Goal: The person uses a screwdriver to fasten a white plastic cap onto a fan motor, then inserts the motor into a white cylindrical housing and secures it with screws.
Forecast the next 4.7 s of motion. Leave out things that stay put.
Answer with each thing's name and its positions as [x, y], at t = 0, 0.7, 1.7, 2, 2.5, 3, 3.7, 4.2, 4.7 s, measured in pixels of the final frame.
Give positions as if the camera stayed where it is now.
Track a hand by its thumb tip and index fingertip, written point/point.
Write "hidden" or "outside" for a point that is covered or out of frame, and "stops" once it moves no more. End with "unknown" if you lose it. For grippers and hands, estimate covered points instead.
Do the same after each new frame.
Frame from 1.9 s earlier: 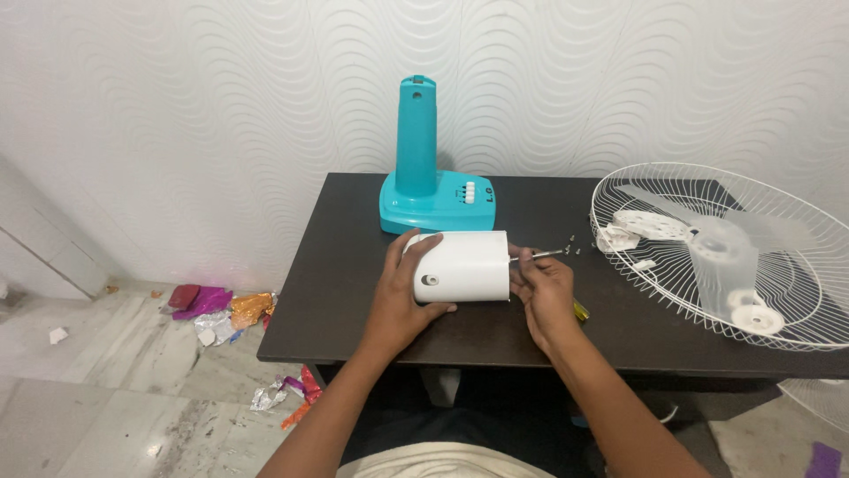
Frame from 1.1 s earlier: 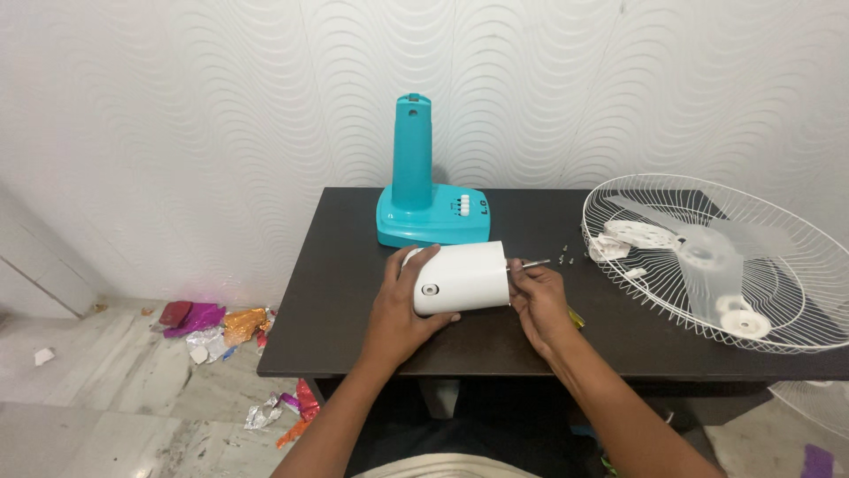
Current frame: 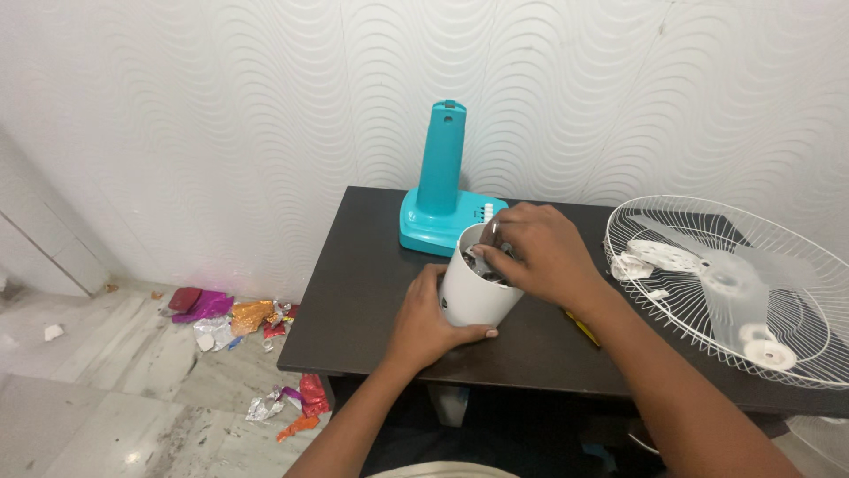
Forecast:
white cylindrical fan motor housing with motor: [480, 280] [494, 296] [491, 297] [499, 298] [504, 302] [507, 300] [491, 289] stops
left hand: [495, 334]/[449, 272] [504, 352]/[461, 285] [495, 353]/[469, 279] [488, 348]/[471, 272] [495, 353]/[479, 276] [495, 352]/[484, 274] [499, 340]/[466, 265] stops
right hand: [477, 251]/[490, 245] [481, 250]/[505, 248] [501, 303]/[491, 290] [536, 265]/[522, 264] [578, 269]/[555, 282] [583, 271]/[563, 285] [464, 245]/[491, 242] [486, 262]/[516, 250] [513, 262]/[515, 250]

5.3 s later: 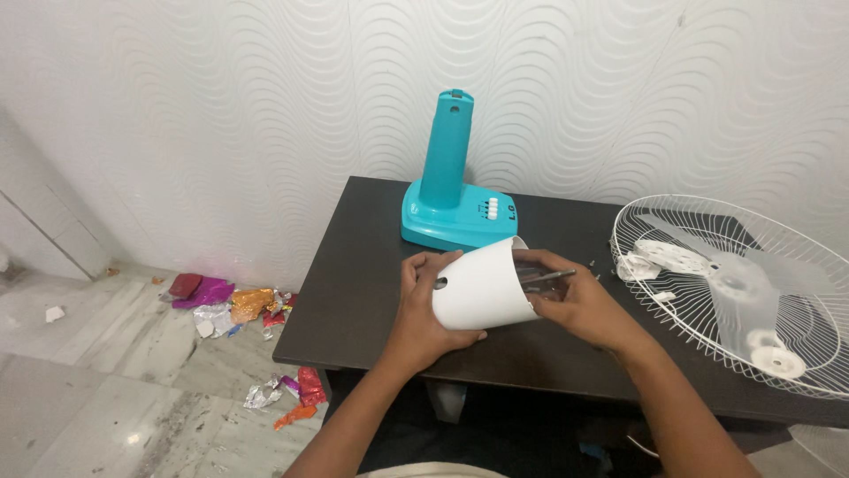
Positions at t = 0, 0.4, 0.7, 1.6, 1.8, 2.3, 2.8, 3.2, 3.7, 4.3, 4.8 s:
white cylindrical fan motor housing with motor: [483, 285] [482, 308] [483, 313] [476, 280] [476, 279] [477, 279] [479, 284] [479, 277] [474, 271] [483, 275] [483, 279]
left hand: [482, 338]/[457, 255] [466, 344]/[462, 263] [464, 343]/[466, 265] [455, 310]/[463, 236] [458, 314]/[465, 235] [448, 268]/[438, 254] [440, 259]/[429, 255] [434, 258]/[432, 259] [442, 281]/[450, 271] [482, 331]/[458, 242] [485, 337]/[462, 258]
right hand: [530, 303]/[513, 257] [517, 344]/[512, 285] [506, 338]/[509, 294] [507, 309]/[504, 265] [503, 311]/[501, 266] [498, 306]/[503, 263] [493, 312]/[500, 277] [471, 272]/[484, 242] [480, 243]/[484, 233] [494, 244]/[494, 240] [482, 245]/[487, 238]

